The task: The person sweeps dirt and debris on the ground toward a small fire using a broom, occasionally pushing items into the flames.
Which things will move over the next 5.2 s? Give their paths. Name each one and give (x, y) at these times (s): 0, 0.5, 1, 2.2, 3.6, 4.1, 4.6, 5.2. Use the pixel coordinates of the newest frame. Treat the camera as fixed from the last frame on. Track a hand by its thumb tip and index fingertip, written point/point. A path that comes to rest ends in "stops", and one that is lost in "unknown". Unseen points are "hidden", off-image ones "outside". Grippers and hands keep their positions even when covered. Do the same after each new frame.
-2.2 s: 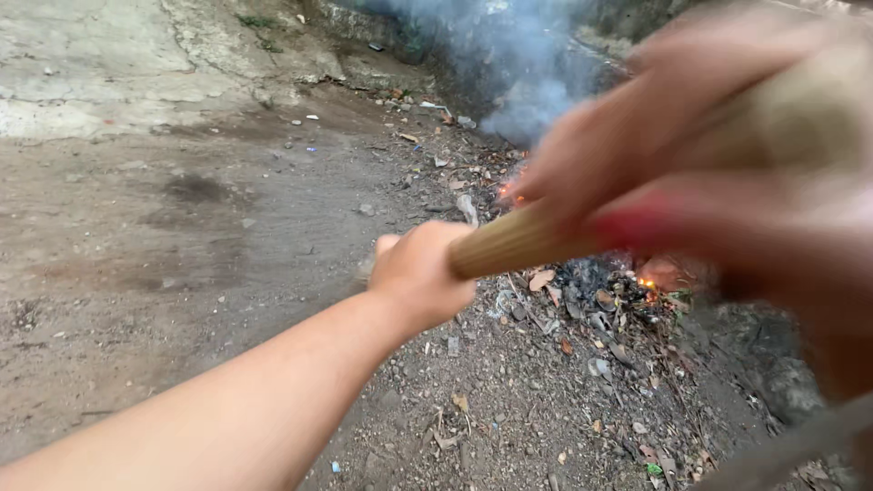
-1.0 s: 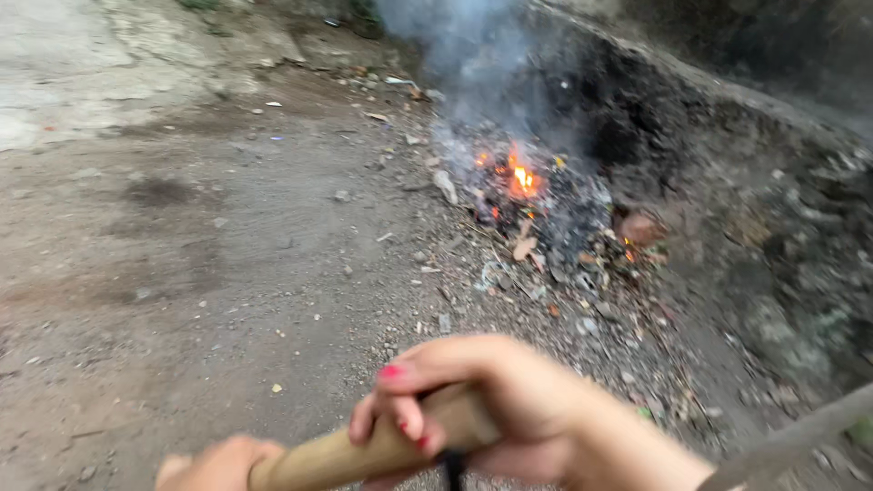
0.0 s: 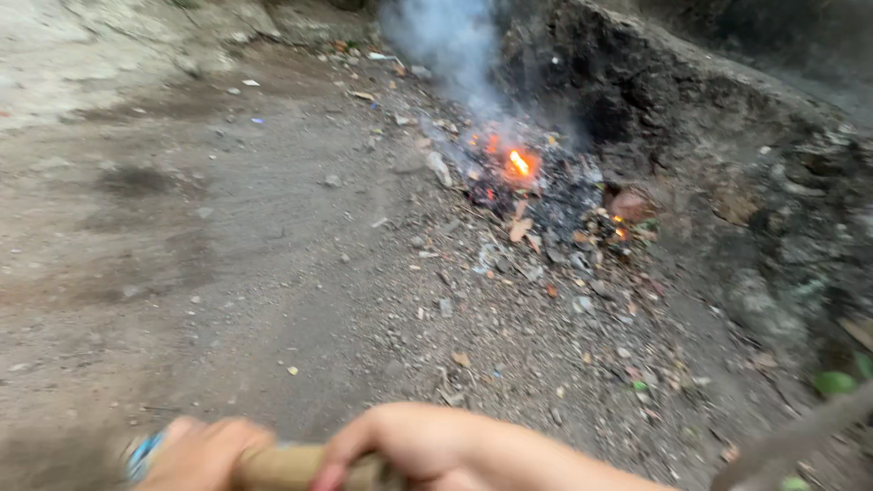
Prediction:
broom with bamboo handle: (266, 466) (446, 272) (416, 285) (381, 179) (434, 337) (613, 376) (646, 387) outside
left hand: (253, 457)/(272, 441) (409, 289)/(425, 293) (412, 304)/(418, 299) (374, 205)/(389, 196) (496, 372)/(497, 368) (669, 445)/(681, 427) outside/(510, 475) outside
right hand: (345, 464)/(337, 475) (540, 294)/(475, 319) (434, 295)/(444, 296) (408, 189)/(389, 196) (546, 366)/(546, 371) outside (817, 407)/(749, 428) outside

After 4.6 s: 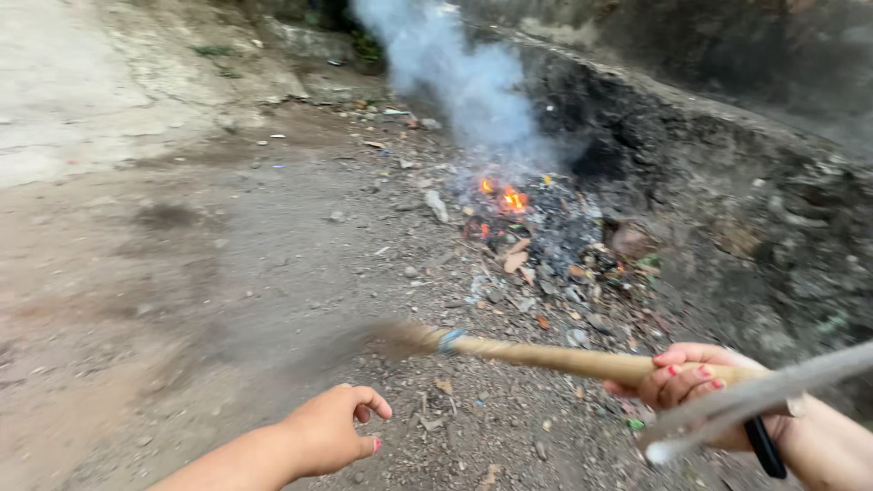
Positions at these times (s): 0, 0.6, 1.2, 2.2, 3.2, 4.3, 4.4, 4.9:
broom with bamboo handle: (525, 355) outside outside outside outside hidden hidden outside
left hand: (384, 453)/(389, 422) outside outside outside outside unknown
right hand: (666, 367)/(614, 392) outside outside outside outside unknown

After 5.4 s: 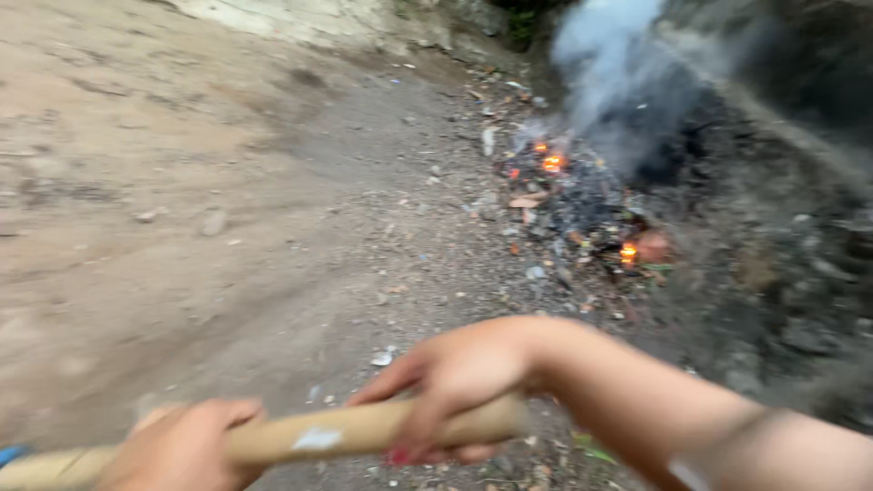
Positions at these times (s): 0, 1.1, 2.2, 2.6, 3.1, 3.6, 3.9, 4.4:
broom with bamboo handle: (252, 442) (363, 462) (689, 339) (811, 327) (696, 278) (641, 150) (570, 136) (600, 76)
left hand: (251, 463)/(245, 454) (356, 482)/(351, 469) (634, 365)/(608, 358) (756, 357)/(714, 342) (642, 304)/(632, 298) (608, 189)/(599, 187) (549, 184)/(537, 184) (593, 112)/(585, 113)
right hand: (410, 465)/(353, 429) (486, 484)/(475, 446) (858, 278)/(872, 283) outside (856, 250)/outside (852, 63)/(827, 77) (637, 66)/(638, 72) outside/(709, 4)

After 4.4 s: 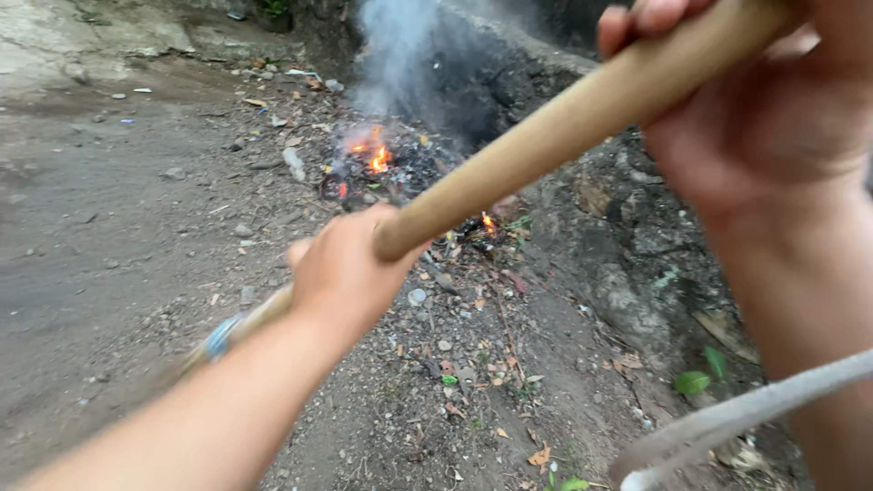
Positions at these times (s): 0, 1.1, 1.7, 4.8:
broom with bamboo handle: (402, 232) (380, 232) (468, 160) outside
left hand: (418, 253)/(402, 246) (370, 278)/(358, 277) (456, 209)/(446, 194) outside
right hand: (710, 15)/(643, 59) (478, 114)/(479, 123) (561, 71)/(573, 77) outside

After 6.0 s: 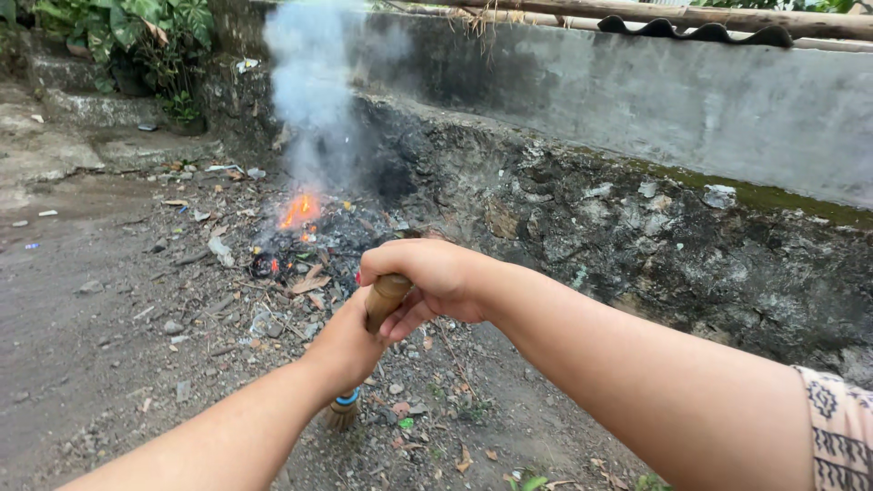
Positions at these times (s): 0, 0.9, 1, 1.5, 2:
broom with bamboo handle: (368, 334) (200, 372) (179, 378) outside (159, 386)
left hand: (398, 324)/(404, 297) (231, 335)/(239, 303) (207, 331)/(210, 301) (83, 193)/(63, 197) (203, 426)/(188, 431)
right hand: (365, 272)/(367, 287) (121, 285)/(150, 300) (79, 289)/(108, 298) outside (166, 240)/(168, 236)

